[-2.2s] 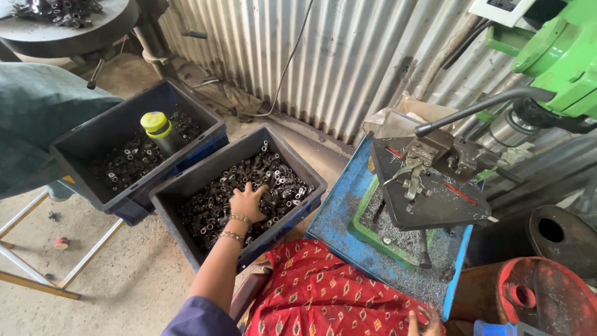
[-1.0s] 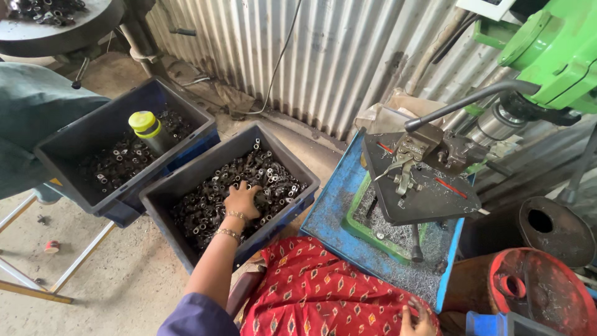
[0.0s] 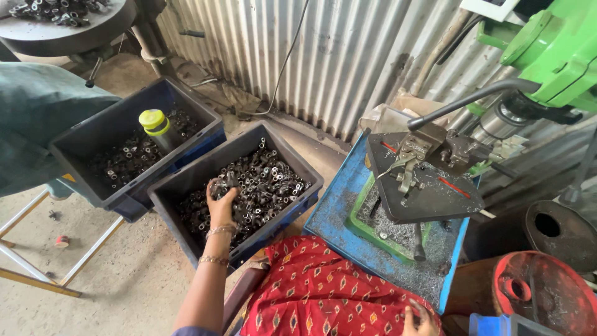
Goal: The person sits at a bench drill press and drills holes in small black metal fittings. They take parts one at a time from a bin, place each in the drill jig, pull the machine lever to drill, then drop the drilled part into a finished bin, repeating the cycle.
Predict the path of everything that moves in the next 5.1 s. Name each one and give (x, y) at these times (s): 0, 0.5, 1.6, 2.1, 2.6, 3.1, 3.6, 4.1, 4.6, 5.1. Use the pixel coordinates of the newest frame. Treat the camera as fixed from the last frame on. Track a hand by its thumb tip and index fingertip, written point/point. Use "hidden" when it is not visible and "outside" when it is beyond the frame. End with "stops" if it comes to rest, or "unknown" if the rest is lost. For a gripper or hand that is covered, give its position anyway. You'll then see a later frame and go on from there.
first handful of black metal fittings: (222, 188) (334, 241) (460, 185) (437, 179) stops
left hand: (239, 183)/(219, 170) (342, 247)/(331, 220) (454, 178)/(458, 168) (424, 210)/(424, 199) (434, 250)/(418, 218) (336, 251)/(328, 226) (256, 228)/(235, 196) (259, 232)/(243, 200) (250, 230)/(240, 208) (255, 234)/(238, 201)
right hand: (405, 292)/(409, 284) (394, 278)/(379, 263) (517, 194)/(485, 169) (499, 211)/(479, 203) (431, 247)/(414, 239) (430, 191)/(458, 178) (425, 227)/(458, 212) (393, 280)/(395, 271) stops

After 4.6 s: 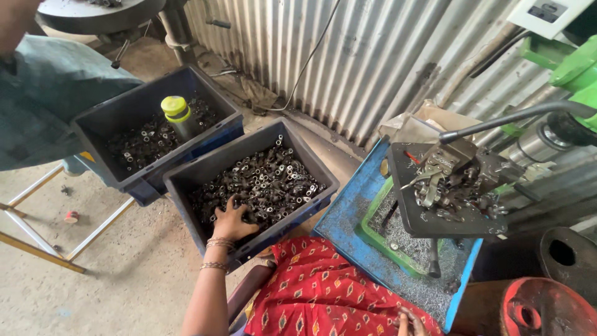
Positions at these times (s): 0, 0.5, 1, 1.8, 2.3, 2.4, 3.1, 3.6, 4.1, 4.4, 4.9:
second handful of black metal fittings: hidden hidden hidden (238, 220) (213, 212) (206, 207) (338, 260) (390, 307) (389, 307) (388, 315) outside
left hand: (260, 228)/(252, 205) (264, 232)/(251, 197) (261, 233)/(246, 204) (256, 237)/(248, 212) (229, 199)/(217, 200) (219, 190)/(207, 192) (337, 241)/(334, 239) (401, 325)/(384, 279) outside/(413, 301) outside/(418, 332) (398, 271)/(392, 236)
right hand: (402, 293)/(402, 285) (404, 293)/(404, 284) (403, 295)/(404, 288) (401, 299)/(402, 291) (399, 302)/(401, 294) (393, 303)/(394, 294) (373, 268)/(364, 249) (408, 311)/(392, 294) (407, 320)/(394, 303) (409, 324)/(398, 307) outside/(480, 322)

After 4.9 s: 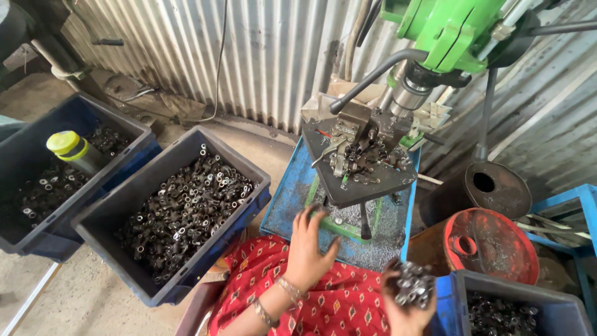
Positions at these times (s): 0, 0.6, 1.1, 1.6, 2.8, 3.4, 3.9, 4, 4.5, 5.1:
second handful of black metal fittings: (411, 285) (376, 158) (376, 163) (368, 162) (369, 162) (369, 162) (369, 162) (369, 162) (365, 159) (363, 157)
left hand: (339, 242)/(325, 211) (370, 198)/(340, 160) (376, 198)/(338, 158) (360, 182)/(336, 154) (377, 195)/(333, 167) (371, 189)/(335, 160) stops
right hand: (432, 276)/(425, 263) (401, 155)/(415, 143) (436, 167)/(438, 152) (370, 172)/(382, 155) (419, 153)/(422, 153) (440, 184)/(428, 178) (405, 175)/(399, 170) (401, 173)/(401, 165) (376, 157)/(392, 146) (381, 150)/(398, 147)

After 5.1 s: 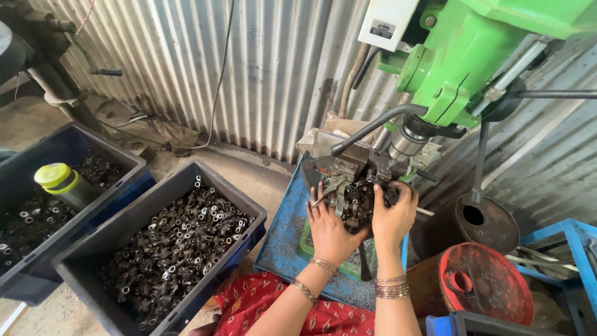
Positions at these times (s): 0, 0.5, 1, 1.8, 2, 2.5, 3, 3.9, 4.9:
second handful of black metal fittings: (366, 200) (369, 208) (377, 215) stops
drill press feed lever: (558, 94) (558, 94) (558, 94) (558, 94) (558, 94) (558, 94) (558, 94) (551, 111) (476, 160)
metal jig toggle clamp: (336, 187) (336, 187) (336, 187) (336, 187) (336, 187) (337, 175) (357, 191) stops
left hand: (366, 228)/(330, 199) (356, 216)/(319, 188) (345, 258)/(304, 224) (322, 268)/(304, 247) (318, 262)/(301, 241) (335, 163)/(331, 153) (344, 149)/(338, 143) (344, 147)/(327, 161) (346, 146)/(330, 158)
right hand: (378, 188)/(395, 185) (353, 214)/(360, 196) (359, 222)/(368, 201) (343, 241)/(348, 234) (342, 238)/(350, 226) (337, 281)/(342, 267) (358, 270)/(368, 257) (547, 107)/(569, 66) (460, 171)/(475, 166)

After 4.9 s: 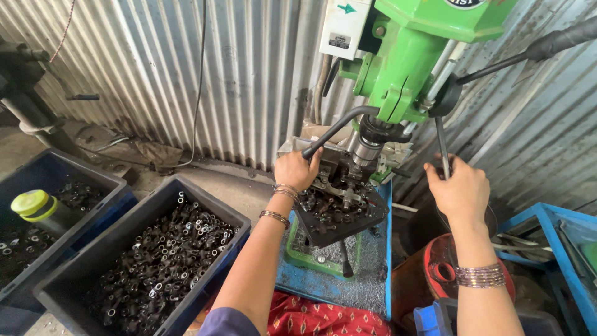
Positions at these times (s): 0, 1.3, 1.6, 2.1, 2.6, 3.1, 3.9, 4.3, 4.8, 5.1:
drill press feed lever: (444, 154) (439, 152) (439, 152) (438, 151) (437, 150) (439, 150) (437, 150) (436, 149) stops
right hand: (427, 165)/(440, 159) (437, 162)/(450, 155) (438, 162)/(449, 155) (437, 161)/(444, 159) (437, 159)/(442, 157) (439, 160)/(441, 157) (437, 160)/(441, 156) (436, 161)/(444, 156) (436, 159)/(444, 155) (432, 155)/(439, 150)

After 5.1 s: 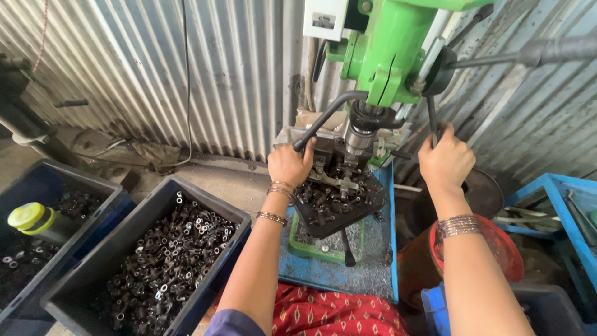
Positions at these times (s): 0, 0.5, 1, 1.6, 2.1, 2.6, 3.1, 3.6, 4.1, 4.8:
drill press feed lever: (433, 125) (438, 131) (499, 75) (504, 59) (502, 59) (502, 60) (502, 59) (502, 59) (502, 60) (500, 65)
small black metal fitting: hidden hidden (342, 172) (344, 179) (402, 234) hidden hidden hidden hidden hidden
small black metal fitting: hidden hidden hidden hidden hidden (347, 185) (373, 196) (337, 178) (339, 174) hidden
left hand: (315, 140)/(299, 158) (304, 144)/(294, 125) (340, 188)/(330, 173) (333, 173)/(353, 175) (408, 237)/(400, 219) (372, 208)/(360, 194) (377, 197)/(378, 192) (346, 178)/(337, 169) (345, 170)/(331, 166) (294, 134)/(289, 130)
right hand: (432, 134)/(439, 129) (438, 148)/(449, 140) (514, 34)/(549, 24) (533, 5)/outside (542, 21)/(556, 7) (550, 23)/(555, 15) (556, 22)/(559, 16) (562, 19)/(565, 12) (566, 20)/(565, 9) (535, 34)/(549, 22)

